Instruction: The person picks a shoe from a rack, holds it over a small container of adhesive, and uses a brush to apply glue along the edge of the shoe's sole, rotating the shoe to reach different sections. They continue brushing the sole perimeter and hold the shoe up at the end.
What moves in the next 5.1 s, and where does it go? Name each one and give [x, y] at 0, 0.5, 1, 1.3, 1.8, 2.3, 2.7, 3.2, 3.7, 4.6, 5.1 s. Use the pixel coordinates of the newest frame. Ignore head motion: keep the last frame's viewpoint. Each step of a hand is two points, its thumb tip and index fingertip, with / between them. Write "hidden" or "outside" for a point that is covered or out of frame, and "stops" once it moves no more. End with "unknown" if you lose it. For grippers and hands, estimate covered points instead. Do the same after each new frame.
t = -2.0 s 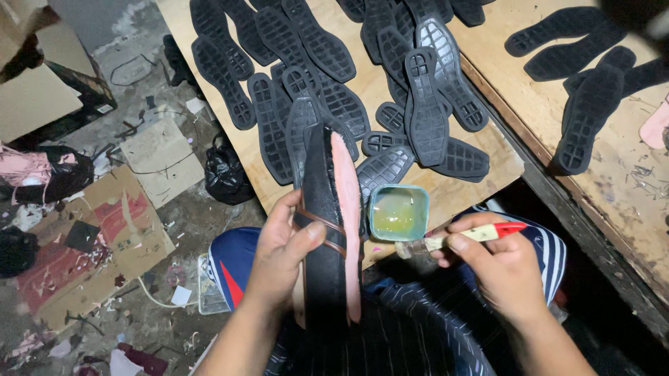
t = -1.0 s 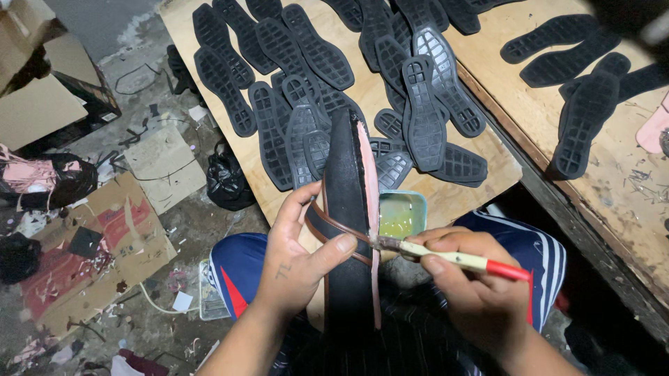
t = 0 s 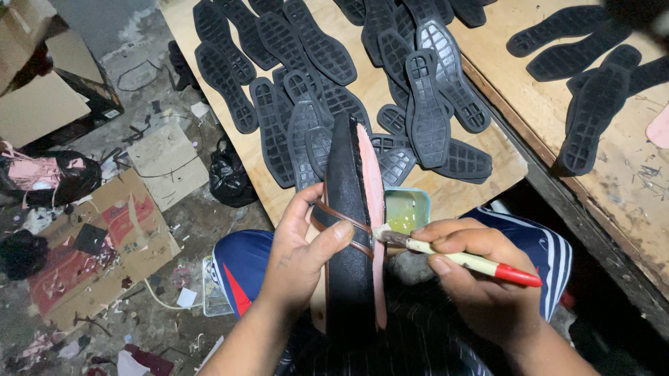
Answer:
black loafer with brown strap and pink underside: [352, 227] [352, 222] [347, 216] [346, 216] [347, 217] [347, 218] [345, 205] [342, 196] [339, 192] stops
cream brush with red tip: [458, 258] [452, 260] [440, 276] [457, 274] [451, 275] [448, 265] [445, 271] [446, 271] [439, 267] [447, 286] [432, 264]
left hand: [346, 225]/[337, 187] [343, 221]/[334, 187] [335, 208]/[328, 181] [338, 211]/[328, 180] [341, 216]/[331, 183] [338, 211]/[330, 181] [341, 210]/[321, 172] [340, 206]/[321, 162] [333, 198]/[315, 159] [322, 191]/[311, 162] [326, 194]/[314, 160]
right hand: [436, 265]/[441, 249] [429, 266]/[436, 251] [418, 273]/[424, 259] [429, 274]/[436, 263] [425, 277]/[431, 263] [424, 268]/[430, 254] [420, 271]/[427, 260] [424, 272]/[428, 258] [416, 268]/[421, 254] [420, 282]/[424, 270] [409, 266]/[414, 252]

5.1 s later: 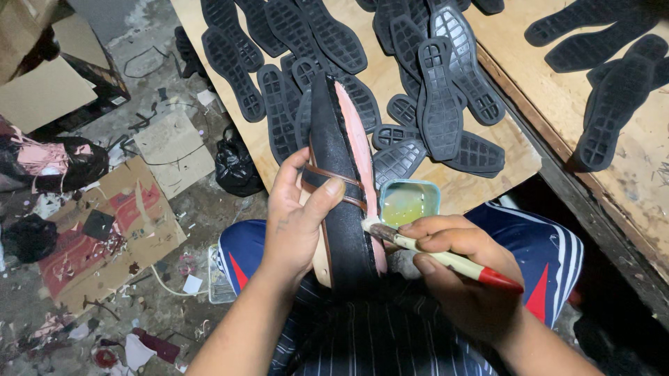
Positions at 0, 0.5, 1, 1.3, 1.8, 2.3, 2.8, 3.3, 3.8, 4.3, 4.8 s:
black loafer with brown strap and pink underside: [345, 186] [338, 185] [349, 191] [355, 222] [305, 248] [313, 232] [303, 231] [295, 212] [305, 188] [374, 174] [372, 168]
cream brush with red tip: [444, 258] [446, 269] [449, 251] [510, 230] [473, 225] [445, 213] [437, 211] [468, 226] [476, 231] [488, 248] [478, 261]
left hand: [336, 184]/[323, 150] [329, 177]/[319, 150] [343, 195]/[332, 157] [325, 210]/[356, 180] [279, 232]/[316, 227] [253, 238]/[292, 217] [285, 281]/[259, 237] [263, 249]/[247, 221] [274, 239]/[247, 200] [377, 245]/[330, 214] [374, 244]/[330, 219]
right hand: [419, 259]/[426, 245] [423, 274]/[429, 260] [424, 257]/[430, 243] [494, 235]/[506, 212] [461, 233]/[458, 209] [437, 219]/[435, 204] [425, 215]/[432, 208] [460, 232]/[460, 221] [496, 209]/[477, 216] [476, 255]/[478, 231] [451, 258]/[455, 241]

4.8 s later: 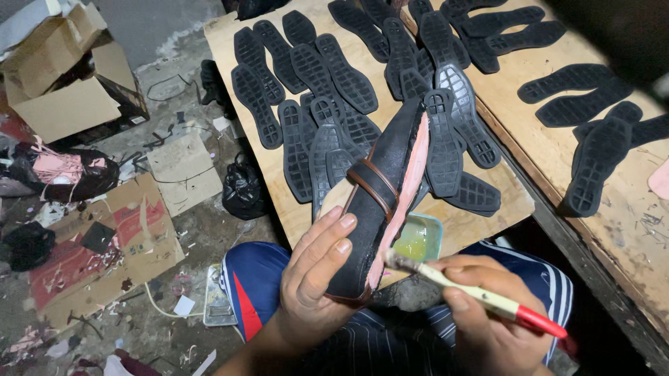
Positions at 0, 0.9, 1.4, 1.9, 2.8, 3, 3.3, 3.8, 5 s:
black loafer with brown strap and pink underside: [383, 201] [380, 198] [376, 199] [373, 199] [368, 201] [368, 201] [365, 203] [278, 233] [337, 262]
cream brush with red tip: [476, 294] [465, 295] [465, 319] [450, 317] [442, 311] [441, 314] [440, 316] [433, 249] [452, 284]
left hand: [380, 271]/[344, 243] [385, 273]/[355, 243] [383, 283]/[351, 236] [376, 271]/[349, 231] [374, 271]/[346, 219] [377, 273]/[344, 218] [377, 277]/[338, 219] [301, 257]/[246, 215] [348, 296]/[337, 220]
right hand: [450, 289]/[455, 273] [438, 293]/[446, 271] [429, 318]/[443, 295] [420, 311]/[429, 294] [414, 312]/[423, 291] [413, 317]/[422, 293] [415, 321]/[418, 300] [416, 256]/[422, 247] [432, 288]/[437, 268]

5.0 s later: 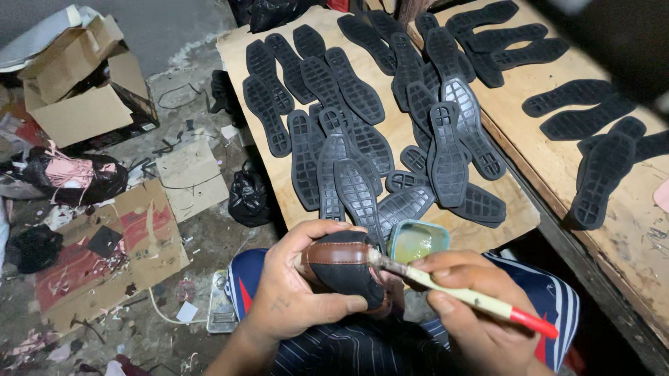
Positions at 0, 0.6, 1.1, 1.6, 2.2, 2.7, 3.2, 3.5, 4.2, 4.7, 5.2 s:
black loafer with brown strap and pink underside: [346, 269] [346, 277] [346, 273] [347, 274] [349, 273] [349, 269] [351, 271] [353, 270] [361, 272] [364, 273] [367, 277]
cream brush with red tip: [462, 295] [471, 283] [467, 300] [461, 294] [458, 285] [460, 295] [452, 296] [451, 289] [451, 280] [442, 262] [437, 254]
left hand: [357, 304]/[347, 228] [361, 320]/[355, 238] [359, 310]/[353, 233] [358, 309]/[348, 235] [361, 307]/[351, 235] [361, 298]/[346, 231] [363, 297]/[348, 230] [365, 294]/[349, 231] [361, 274]/[353, 228] [365, 274]/[358, 228] [361, 267]/[361, 227]
right hand: [442, 298]/[447, 277] [450, 288]/[453, 268] [443, 306]/[444, 284] [436, 301]/[439, 281] [435, 291]/[436, 271] [433, 295]/[437, 277] [426, 298]/[430, 280] [428, 291]/[429, 272] [428, 285]/[429, 268] [421, 265]/[423, 251] [420, 260]/[419, 246]

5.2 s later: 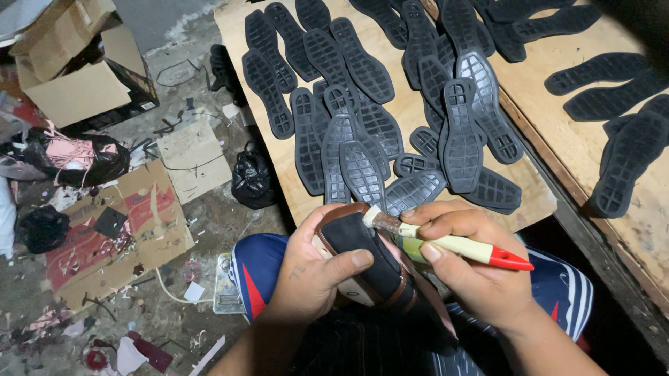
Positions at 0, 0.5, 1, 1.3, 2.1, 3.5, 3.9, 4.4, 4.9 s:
black loafer with brown strap and pink underside: [373, 265] [374, 266] [379, 275] [331, 270] [337, 257] [336, 262] [334, 260] [342, 253] [355, 203]
cream brush with red tip: [448, 242] [452, 244] [481, 213] [459, 207] [452, 232] [439, 253] [428, 264] [437, 236] [428, 267]
left hand: [367, 254]/[367, 213] [365, 250]/[360, 208] [311, 208]/[351, 209] [326, 211]/[354, 219] [321, 255]/[322, 195] [324, 272]/[318, 208] [328, 266]/[322, 204] [321, 235]/[331, 193] [332, 166]/[368, 160]
right hand: [430, 248]/[430, 233] [433, 253]/[432, 238] [463, 222]/[457, 203] [446, 213]/[440, 198] [429, 234]/[431, 216] [418, 254]/[419, 238] [410, 270]/[408, 255] [418, 242]/[414, 228] [405, 268]/[404, 248]

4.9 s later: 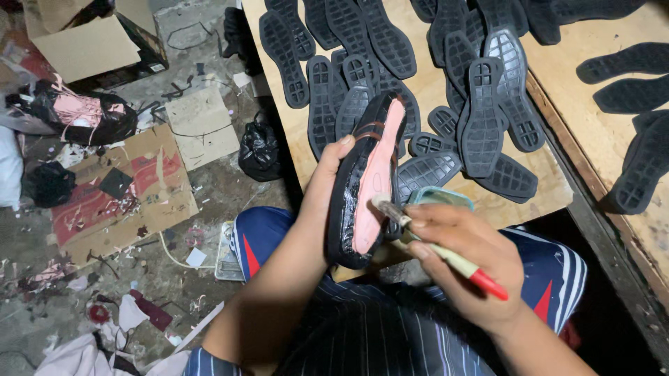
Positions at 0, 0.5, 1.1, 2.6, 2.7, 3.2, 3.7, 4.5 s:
black loafer with brown strap and pink underside: [367, 181] [370, 191] [342, 207] [364, 197] [365, 194] [370, 196] [410, 210] [354, 198]
cream brush with red tip: [441, 250] [450, 197] [550, 170] [477, 183] stops
left hand: [346, 140]/[384, 137] [351, 146]/[393, 139] [365, 169]/[389, 171] [335, 196]/[398, 219] [337, 195]/[402, 219] [348, 197]/[403, 222] [349, 206]/[387, 234] [334, 175]/[400, 184]
right hand: [416, 249]/[417, 229] [428, 205]/[430, 191] [521, 167]/[525, 152] [440, 244]/[447, 197] [441, 241]/[445, 198] [449, 254]/[444, 211] [492, 252]/[469, 217] [400, 324]/[408, 263]

